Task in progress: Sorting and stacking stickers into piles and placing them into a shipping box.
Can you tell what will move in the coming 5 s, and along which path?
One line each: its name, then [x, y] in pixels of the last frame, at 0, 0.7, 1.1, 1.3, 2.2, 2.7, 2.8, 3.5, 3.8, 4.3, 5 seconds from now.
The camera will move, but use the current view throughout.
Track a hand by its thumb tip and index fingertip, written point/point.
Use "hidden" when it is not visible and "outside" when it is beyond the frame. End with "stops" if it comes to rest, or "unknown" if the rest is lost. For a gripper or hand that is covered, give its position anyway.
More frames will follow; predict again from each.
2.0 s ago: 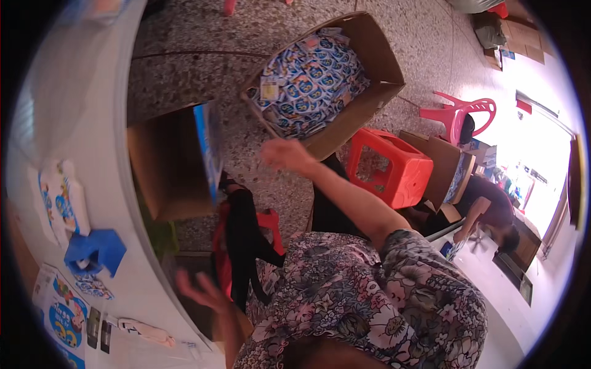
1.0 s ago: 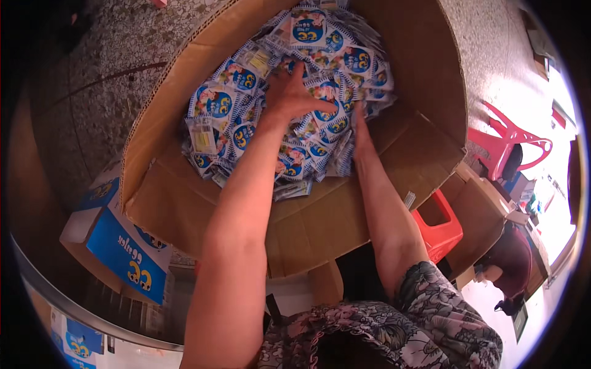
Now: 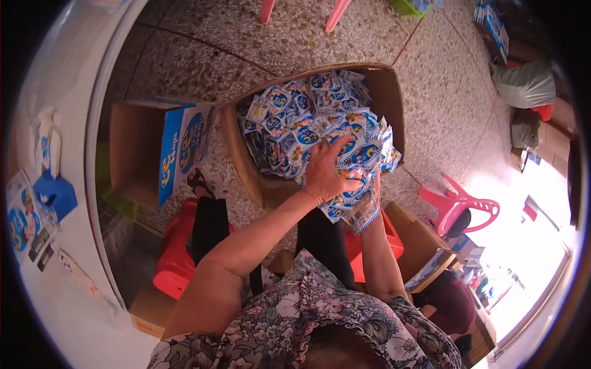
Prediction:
bunch of blue and white sticker packets: [351, 166] hidden [40, 231] [51, 210] hidden hidden hidden hidden hidden [44, 207] [44, 207]
bunch of blue and white sticker packets: hidden hidden hidden hidden [275, 119] [263, 133] [264, 133] [283, 146] [299, 135] [380, 131] hidden

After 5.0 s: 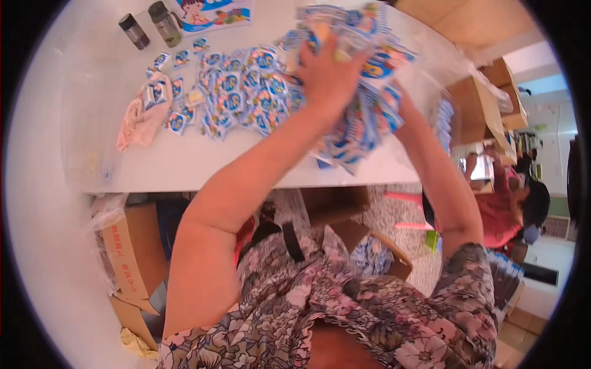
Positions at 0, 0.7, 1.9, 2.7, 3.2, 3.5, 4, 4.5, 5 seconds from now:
bunch of blue and white sticker packets: [356, 88] [274, 90] hidden hidden hidden hidden hidden [316, 107] hidden
bunch of blue and white sticker packets: hidden hidden hidden [354, 259] [344, 261] [354, 270] [369, 287] [428, 241] [294, 68]
left hand: [369, 54]/[332, 36] [267, 61]/[244, 48] [372, 236]/[367, 224] [375, 252]/[369, 234] [378, 250]/[371, 233] [381, 258]/[375, 244] [398, 278]/[394, 261] [443, 242]/[443, 201] [302, 35]/[284, 25]
right hand: [379, 63]/[353, 62] [313, 71]/[312, 80] [392, 255]/[388, 252] [381, 255]/[375, 252] [370, 254]/[363, 251] [374, 258]/[372, 253] [395, 278]/[392, 271] [435, 225]/[426, 216] [306, 37]/[291, 39]

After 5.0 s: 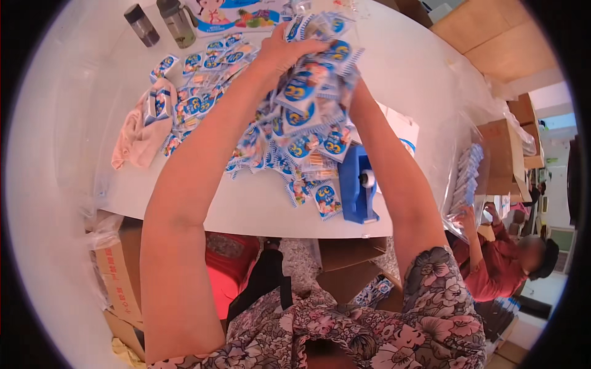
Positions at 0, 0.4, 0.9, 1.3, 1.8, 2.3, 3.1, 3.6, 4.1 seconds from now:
blue and white printed cardboard carton: [351, 251] [351, 251] [351, 251] [351, 251] hidden hidden [357, 258] [329, 272] [328, 277]
bunch of blue and white sticker packets: [314, 88] [302, 103] [298, 122] [298, 122] [298, 122] hidden hidden hidden hidden
left hand: [329, 46]/[306, 29] [296, 76]/[269, 57] [236, 167]/[223, 163] [241, 275]/[238, 269] [184, 255]/[185, 252] [196, 238]/[196, 237] [218, 235]/[221, 232] [227, 271]/[240, 255] [278, 239]/[315, 201]
right hand: [334, 48]/[314, 49] [311, 54]/[336, 62] [366, 245]/[364, 240] [323, 284]/[320, 279] [274, 289]/[271, 290] [314, 281]/[312, 280] [350, 283]/[355, 285] [328, 295]/[331, 294] [391, 180]/[405, 162]

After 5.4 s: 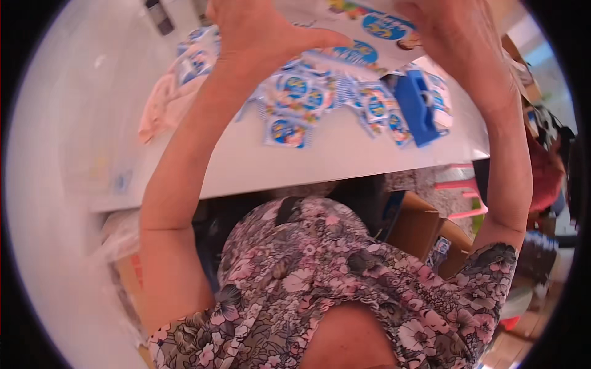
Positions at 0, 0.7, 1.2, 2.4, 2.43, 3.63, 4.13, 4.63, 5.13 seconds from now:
small white and blue display box: [360, 37] [194, 131] [196, 153] [189, 150] [189, 150] [209, 174] [225, 173] [165, 184] [165, 166]
left hand: [326, 47]/outside [213, 171]/[147, 135] [221, 204]/[150, 153] [207, 194]/[188, 164] [205, 194]/[187, 164] [176, 160]/[162, 149] [191, 172]/[179, 154] [202, 235]/[114, 217] [194, 196]/[136, 195]
right hand: [421, 22]/[414, 14] [219, 177]/[179, 149] [183, 189]/[179, 171] [206, 169]/[191, 160] [211, 154]/[198, 143] [211, 162]/[202, 138] [222, 171]/[210, 140] [212, 196]/[194, 191] [304, 131]/[289, 111]

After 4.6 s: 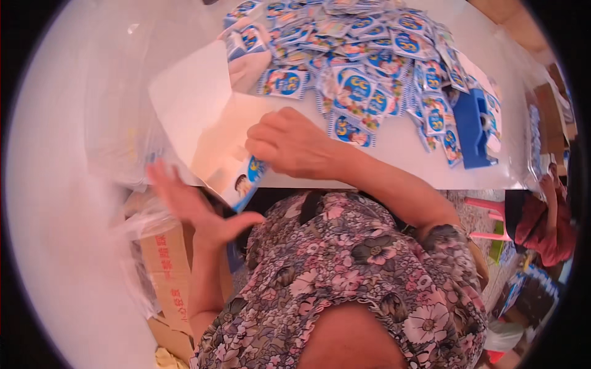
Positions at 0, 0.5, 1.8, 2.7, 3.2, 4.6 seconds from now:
small white and blue display box: [222, 143] [229, 128] stops
neat stack of sticker packets: hidden hidden [354, 168] [343, 174] [360, 170] [344, 160]
left hand: [256, 200]/[163, 169] [247, 161]/[186, 150] [343, 175]/[347, 170] [330, 176]/[339, 166] [345, 170]/[356, 161] [339, 168]/[339, 152]
right hand: [272, 161]/[254, 154] [365, 114]/[356, 92] [361, 149]/[359, 141] [353, 142]/[352, 132] [378, 144]/[381, 124] [349, 108]/[345, 99]

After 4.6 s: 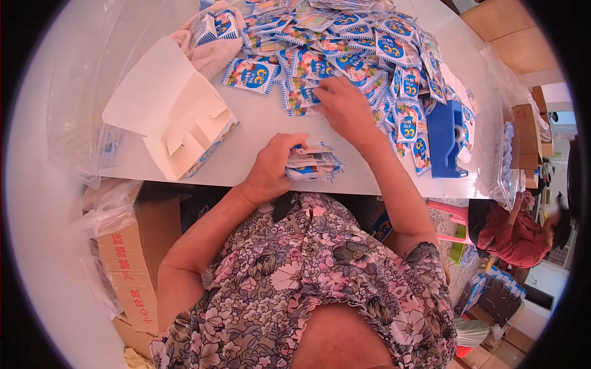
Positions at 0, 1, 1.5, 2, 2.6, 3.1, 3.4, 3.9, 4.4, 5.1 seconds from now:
neat stack of sticker packets: [312, 163] [312, 166] [318, 167] [316, 169] [316, 171] [316, 174] [317, 173] [319, 174] [315, 162] [318, 140]
left hand: [306, 172]/[308, 154] [306, 172]/[307, 152] [309, 174]/[315, 148] [306, 174]/[311, 154] [309, 173]/[309, 145] [307, 179]/[316, 150] [307, 180]/[314, 153] [307, 180]/[314, 157] [308, 172]/[301, 140] [313, 178]/[281, 94]
right hand: [322, 105]/[319, 95] [351, 83]/[355, 76] [340, 111]/[354, 96] [333, 114]/[345, 100] [327, 121]/[335, 103] [340, 120]/[343, 106] [345, 151]/[345, 138] [316, 114]/[322, 105] [321, 169]/[312, 137] [321, 176]/[328, 114]

